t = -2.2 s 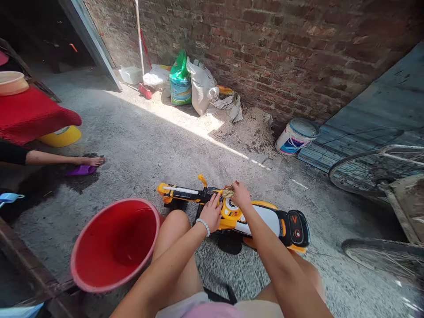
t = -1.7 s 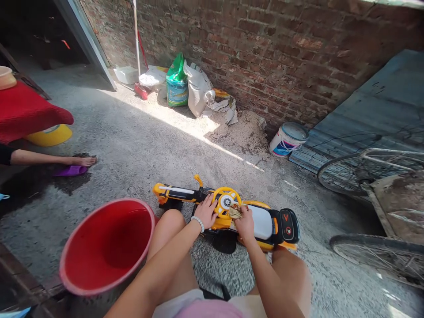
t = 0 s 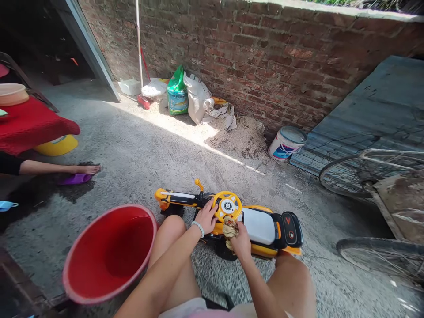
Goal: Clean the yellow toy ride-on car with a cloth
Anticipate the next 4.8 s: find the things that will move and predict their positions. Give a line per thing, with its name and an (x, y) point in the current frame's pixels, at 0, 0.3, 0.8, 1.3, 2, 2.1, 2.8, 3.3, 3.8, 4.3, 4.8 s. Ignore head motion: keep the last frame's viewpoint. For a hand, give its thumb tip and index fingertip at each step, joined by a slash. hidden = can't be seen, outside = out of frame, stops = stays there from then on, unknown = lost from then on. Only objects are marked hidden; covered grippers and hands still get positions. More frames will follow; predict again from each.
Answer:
yellowish cleaning cloth: (231, 206) (229, 206) (230, 218) (221, 208) (223, 212) (222, 211) (220, 225) (227, 223) (218, 202) (232, 206) (217, 227)

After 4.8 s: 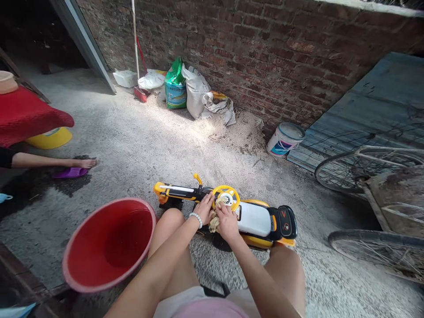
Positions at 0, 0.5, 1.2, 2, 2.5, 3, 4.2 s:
yellowish cleaning cloth: (215, 220) (225, 216) (230, 209) (222, 220) (219, 196) (224, 210) (237, 237)
left hand: (211, 212)/(215, 196) (210, 212)/(215, 197) (212, 212)/(215, 198) (213, 213)/(215, 197) (211, 224)/(215, 201) (209, 224)/(216, 197) (191, 209)/(191, 194)
right hand: (219, 221)/(215, 208) (229, 219)/(223, 210) (233, 211)/(228, 207) (223, 215)/(219, 207) (214, 203)/(217, 195) (225, 220)/(222, 214) (239, 226)/(239, 218)

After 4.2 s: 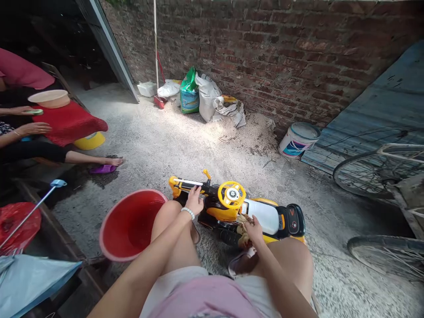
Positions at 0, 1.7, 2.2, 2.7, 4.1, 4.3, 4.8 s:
yellowish cleaning cloth: (244, 230) (241, 215) (236, 226) hidden hidden (241, 225) (244, 219)
left hand: (201, 200)/(201, 187) (209, 188)/(206, 184) stops
right hand: (246, 219)/(247, 213) (237, 197)/(237, 195) (241, 214)/(239, 215) unknown

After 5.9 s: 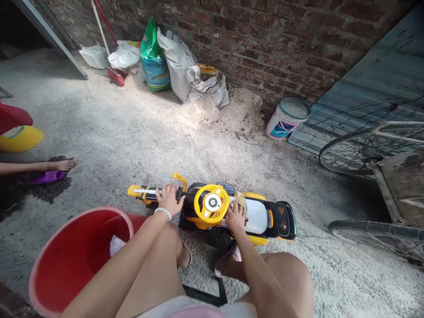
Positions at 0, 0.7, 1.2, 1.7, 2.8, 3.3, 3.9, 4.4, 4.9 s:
yellowish cleaning cloth: (240, 203) (236, 215) (240, 219) (234, 227) hidden (224, 247) (222, 265) (212, 194) (218, 188)
left hand: (182, 196)/(179, 190) (182, 195)/(179, 189) (183, 195)/(179, 189) (180, 202)/(178, 189) (168, 262)/(175, 240) (149, 260)/(159, 235) (166, 240)/(173, 225) (181, 215)/(181, 198) (177, 206)/(182, 190)
right hand: (229, 214)/(229, 203) (229, 223)/(228, 212) (233, 226)/(236, 217) (234, 228)/(234, 220) unknown

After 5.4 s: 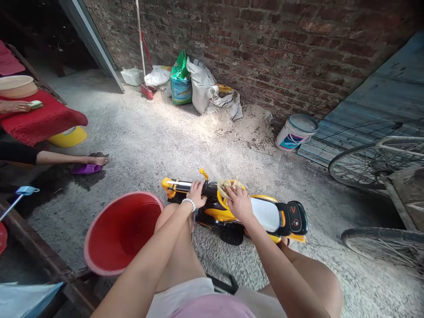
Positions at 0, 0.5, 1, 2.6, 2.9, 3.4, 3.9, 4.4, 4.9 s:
yellowish cleaning cloth: (231, 188) (229, 178) (237, 195) hidden (236, 192) stops
left hand: (205, 199)/(204, 183) (206, 196)/(205, 185) (207, 191)/(205, 185) (205, 194)/(204, 185) stops
right hand: (228, 200)/(226, 189) (227, 181)/(226, 177) (236, 203)/(235, 196) unknown

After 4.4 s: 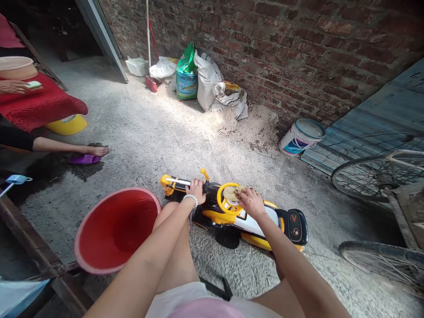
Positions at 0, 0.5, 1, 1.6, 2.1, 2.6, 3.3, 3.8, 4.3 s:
yellowish cleaning cloth: (235, 194) (234, 193) (233, 198) (225, 188) (234, 195) (244, 202) (228, 207) (210, 179) (202, 185)
right hand: (241, 199)/(239, 196) (227, 199)/(226, 194) (227, 205)/(222, 201) (226, 195)/(222, 188) unknown

